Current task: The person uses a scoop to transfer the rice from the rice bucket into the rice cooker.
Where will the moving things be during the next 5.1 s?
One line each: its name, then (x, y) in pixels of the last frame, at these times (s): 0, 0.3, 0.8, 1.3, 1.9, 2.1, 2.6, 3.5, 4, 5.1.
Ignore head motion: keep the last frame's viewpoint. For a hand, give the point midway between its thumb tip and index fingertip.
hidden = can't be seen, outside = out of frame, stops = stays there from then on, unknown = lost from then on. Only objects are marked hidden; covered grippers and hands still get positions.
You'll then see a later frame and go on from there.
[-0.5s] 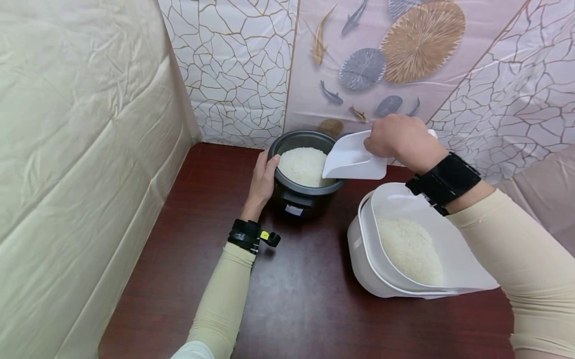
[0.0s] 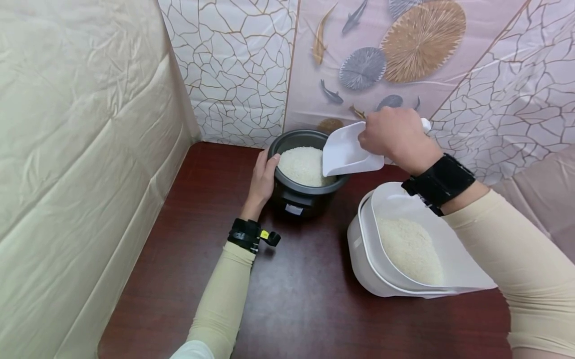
white plastic rice scoop: (350, 151) (345, 142) (334, 140) (328, 134) (335, 138) (340, 138) (357, 135) (392, 151) (409, 160) (432, 185)
right hand: (376, 136) (372, 130) (364, 127) (360, 120) (367, 129) (371, 131) (391, 132) (422, 150) (440, 162) (461, 183)

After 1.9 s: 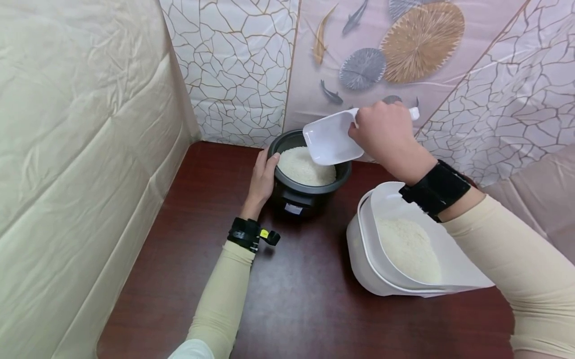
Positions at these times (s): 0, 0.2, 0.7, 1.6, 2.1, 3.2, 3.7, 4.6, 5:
white plastic rice scoop: (335, 138) (340, 138) (357, 135) (391, 151) (408, 160) (430, 185) (432, 193) (422, 213) (425, 217)
right hand: (367, 129) (370, 131) (390, 133) (421, 150) (439, 162) (459, 183) (457, 187) (451, 209) unknown

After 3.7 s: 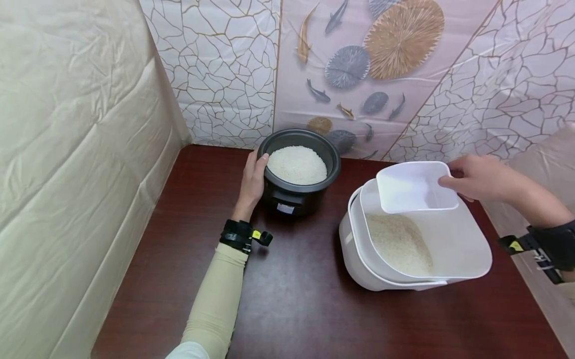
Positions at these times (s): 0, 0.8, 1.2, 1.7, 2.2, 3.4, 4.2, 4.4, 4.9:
white plastic rice scoop: (420, 187) (410, 208) (413, 212) (418, 217) (412, 219) (410, 227) (407, 231) (406, 231) (399, 233)
right hand: (443, 180) (438, 203) unknown

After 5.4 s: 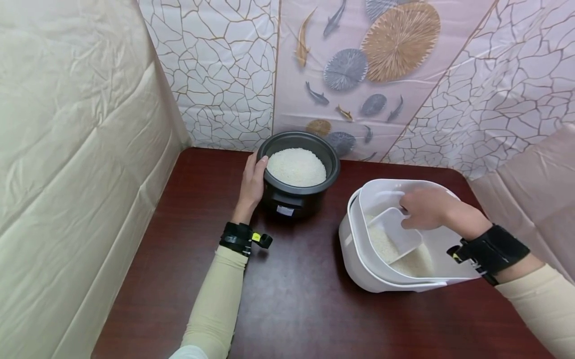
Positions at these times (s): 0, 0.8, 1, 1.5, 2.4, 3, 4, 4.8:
white plastic rice scoop: (394, 235) (393, 235) (393, 236) (391, 235) (388, 228) (390, 228) (396, 220) (400, 215)
right hand: (413, 217) (407, 221) (408, 222) (408, 225) (406, 223) (407, 224) (418, 217) (425, 212)

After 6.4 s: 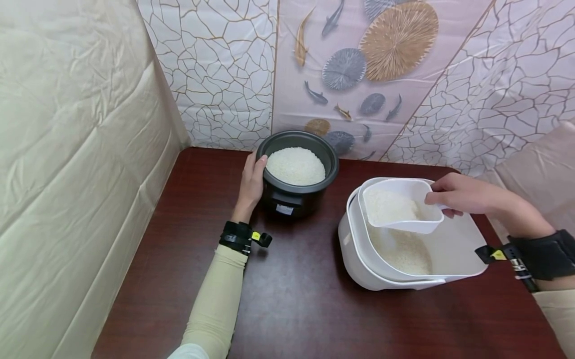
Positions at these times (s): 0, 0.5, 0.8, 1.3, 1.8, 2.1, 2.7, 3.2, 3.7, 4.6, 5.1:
white plastic rice scoop: (404, 204) (406, 197) (403, 190) (382, 169) (352, 154) (330, 151) (312, 152) (313, 154) (317, 153) (321, 151) (322, 148)
right hand: (434, 205) (435, 197) (428, 188) (409, 172) (383, 153) (362, 147) (343, 145) (341, 144) (342, 146) (344, 143) (346, 142)

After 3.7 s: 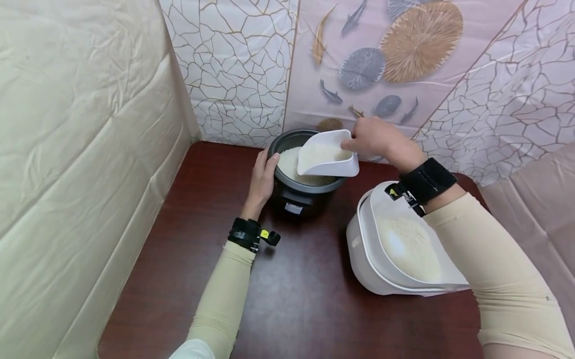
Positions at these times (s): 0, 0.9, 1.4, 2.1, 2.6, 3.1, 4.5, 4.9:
white plastic rice scoop: (331, 154) (336, 151) (336, 149) (332, 141) (336, 139) (344, 143) (405, 166) (427, 185)
right hand: (357, 147) (359, 144) (362, 143) (361, 129) (368, 134) (376, 140) (437, 170) (459, 191)

